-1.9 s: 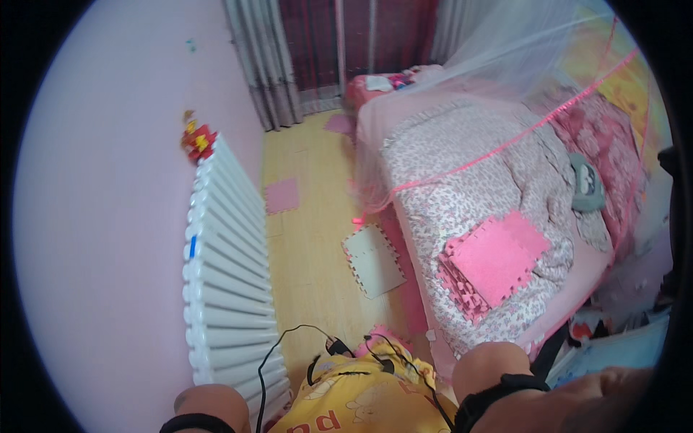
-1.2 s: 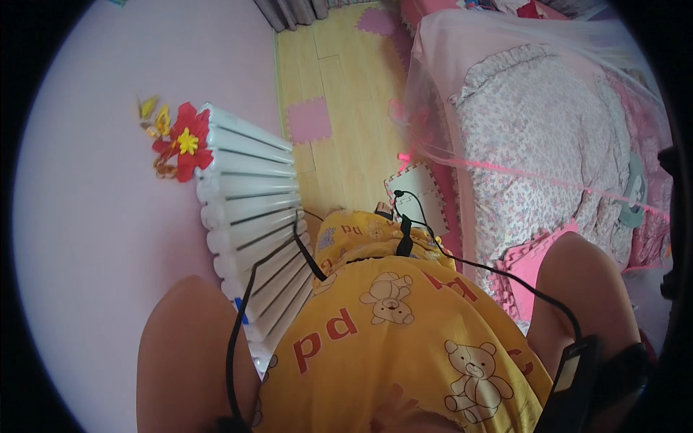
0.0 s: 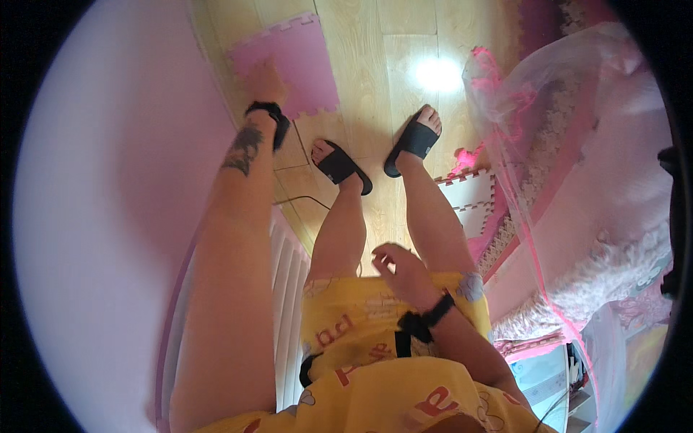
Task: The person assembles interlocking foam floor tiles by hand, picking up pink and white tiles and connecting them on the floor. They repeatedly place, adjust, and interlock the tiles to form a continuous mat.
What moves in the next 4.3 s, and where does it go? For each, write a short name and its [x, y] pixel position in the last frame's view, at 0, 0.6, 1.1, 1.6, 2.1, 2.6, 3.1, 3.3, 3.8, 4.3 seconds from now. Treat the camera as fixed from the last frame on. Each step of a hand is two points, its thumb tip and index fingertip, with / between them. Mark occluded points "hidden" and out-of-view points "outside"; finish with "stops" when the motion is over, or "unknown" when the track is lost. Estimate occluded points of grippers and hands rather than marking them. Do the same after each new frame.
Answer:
light purple foam tile: [287, 68] [296, 106] [397, 142] hidden hidden hidden hidden hidden hidden hidden
left hand: [292, 82]/[276, 61] [268, 91]/[271, 65] [306, 144]/[315, 135] unknown
right hand: [377, 262]/[378, 253] [385, 253]/[382, 247] [430, 220]/[436, 196] unknown

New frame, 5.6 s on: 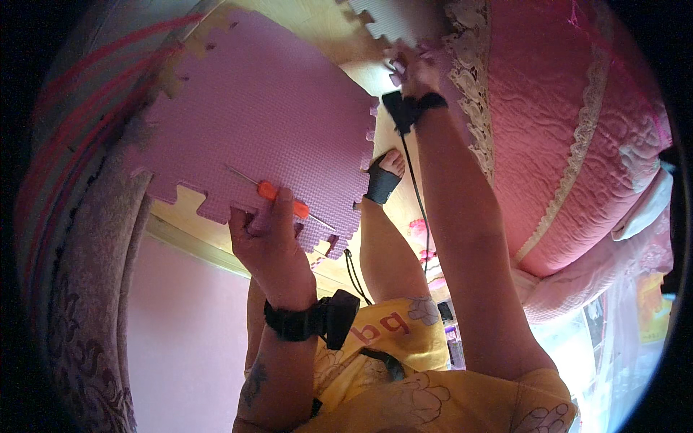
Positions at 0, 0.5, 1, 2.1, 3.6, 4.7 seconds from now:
light purple foam tile: [260, 124] [288, 128] [292, 135] [355, 142] [333, 207] outside
light purple foam tile: [439, 76] [439, 76] [439, 76] [389, 173] [375, 199] hidden
light purple foam tile: [453, 173] [453, 173] [453, 173] [453, 173] [412, 255] [451, 432]
light purple foam tile: hidden hidden hidden [490, 227] [440, 197] [478, 186]
orange-handled screwdrivers: [283, 199] [300, 198] [307, 199] hidden hidden hidden
left hand: [288, 192]/[269, 194] [310, 192]/[287, 191] [311, 194]/[291, 194] [380, 230]/[363, 202] [348, 262]/[328, 241] outside
right hand: [397, 44]/[401, 47] [407, 100]/[406, 75] [407, 91]/[400, 66] [375, 244]/[392, 215] [403, 285]/[396, 277] [422, 419]/[424, 412]

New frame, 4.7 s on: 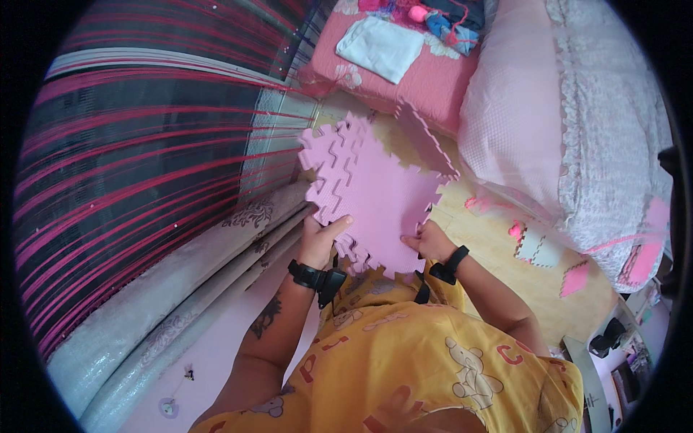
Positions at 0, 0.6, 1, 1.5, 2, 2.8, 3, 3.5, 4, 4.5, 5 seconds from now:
light purple foam tile: [336, 189] [334, 90] [345, 38] [331, 48] hidden hidden hidden hidden hidden hidden hidden
light purple foam tile: [388, 206] [357, 84] [361, 33] [337, 45] hidden hidden hidden hidden hidden hidden hidden
light purple foam tile: [426, 139] [414, 153] [414, 153] [414, 153] [403, 152] [358, 71] [372, 28] [383, 33] [383, 33] hidden hidden
left hand: [344, 223]/[342, 201] [293, 119]/[294, 113] [322, 45]/[327, 48] [359, 227]/[358, 212] [361, 225]/[357, 212] [324, 81]/[318, 82] [338, 61]/[336, 73] [455, 238]/[461, 229] [528, 239]/[529, 231] [564, 265]/[562, 260] [552, 240]/[555, 227]
right hand: [404, 240]/[404, 234] [455, 209]/[457, 213] [439, 211]/[438, 217] [425, 175]/[438, 173] [417, 176]/[422, 181] [434, 239]/[428, 239] [429, 275]/[425, 276] [465, 313]/[461, 313] [497, 353]/[493, 352] [558, 338]/[554, 335] [550, 277]/[547, 277]

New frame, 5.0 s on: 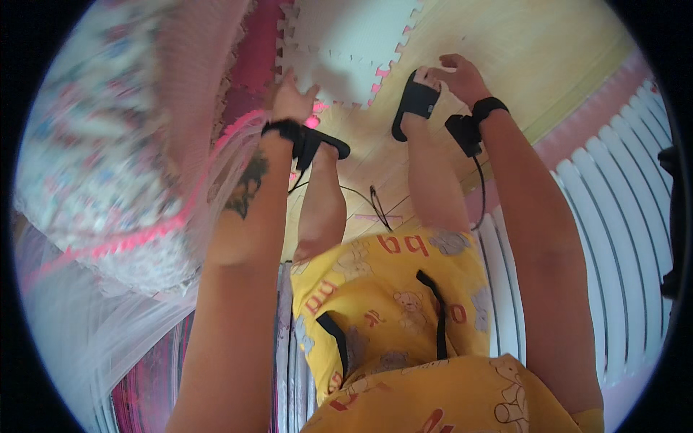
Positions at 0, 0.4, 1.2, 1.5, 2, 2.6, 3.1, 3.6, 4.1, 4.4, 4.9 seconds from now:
stack of white and pink foam tiles: [346, 43] [346, 43] [425, 68] [337, 63] [296, 56] [444, 76] [466, 76] [460, 78] [458, 78] [455, 78] [455, 83]
long bright pink foam tile: [258, 54] [258, 54] [258, 54] [241, 75] [328, 62] [360, 62] [372, 30] [365, 41] [363, 48] [360, 40] [356, 41]
left hand: [312, 87]/[290, 70] [256, 78]/[255, 86] [249, 102]/[248, 102] [265, 113]/[265, 109] [293, 121]/[291, 118] [389, 166]/[393, 156] [267, 80]/[263, 66] [252, 120]/[246, 112] [276, 92]/[277, 85] [270, 98]/[273, 86] [287, 96]/[287, 84]
right hand: [428, 70]/[442, 60] [397, 48]/[405, 51] [497, 87]/[492, 85] [410, 62]/[406, 48] [341, 41]/[335, 23] [502, 106]/[492, 105] [518, 121]/[514, 118] [519, 125]/[511, 122] stops

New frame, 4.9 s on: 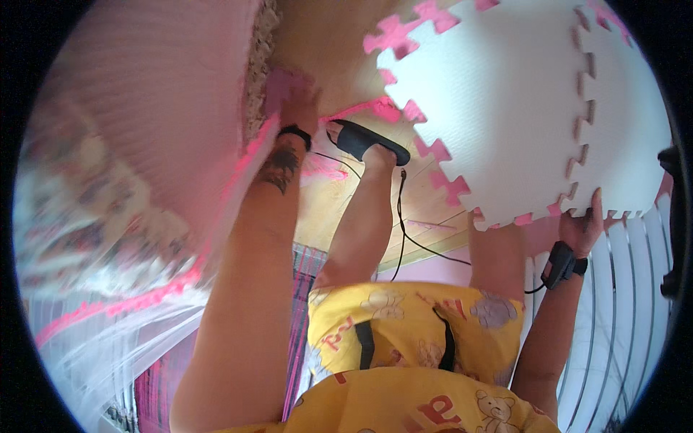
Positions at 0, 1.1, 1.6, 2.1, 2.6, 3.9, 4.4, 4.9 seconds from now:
stack of white and pink foam tiles: [531, 114] [673, 182] hidden hidden hidden hidden hidden hidden
long bright pink foam tile: [398, 36] [444, 37] hidden hidden hidden hidden hidden hidden

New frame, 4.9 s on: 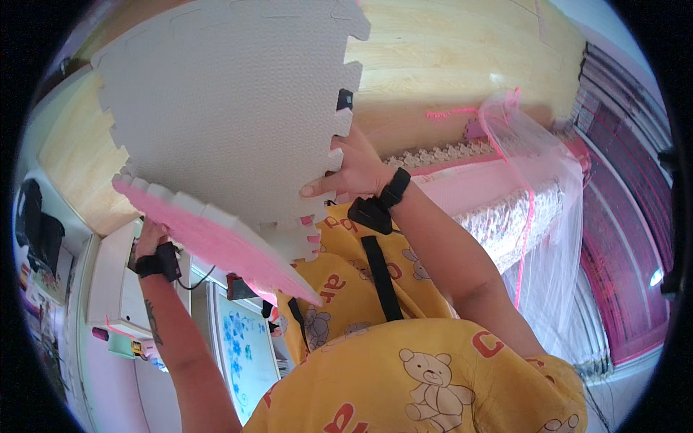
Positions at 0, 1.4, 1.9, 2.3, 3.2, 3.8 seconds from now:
stack of white and pink foam tiles: [233, 119] [136, 253] [136, 242] [130, 245] [129, 233] [93, 243]
long bright pink foam tile: [295, 48] [295, 48] [295, 48] [295, 48] [283, 48] [248, 148]
bright pink foam tile: [211, 238] [199, 248] [204, 240] [201, 243] [199, 235] [140, 247]
pink cord loop: hidden hidden [271, 74] [270, 68] [313, 68] [374, 196]
left hand: [165, 226]/[161, 205] [180, 290]/[187, 288] [185, 283]/[190, 282] [183, 289]/[189, 288] [180, 277]/[185, 275] [158, 292]/[164, 290]
right hand: [314, 189]/[305, 144] [276, 96]/[262, 88] [277, 92]/[270, 84] [259, 91]/[257, 85] [309, 64]/[325, 65] [366, 191]/[352, 169]

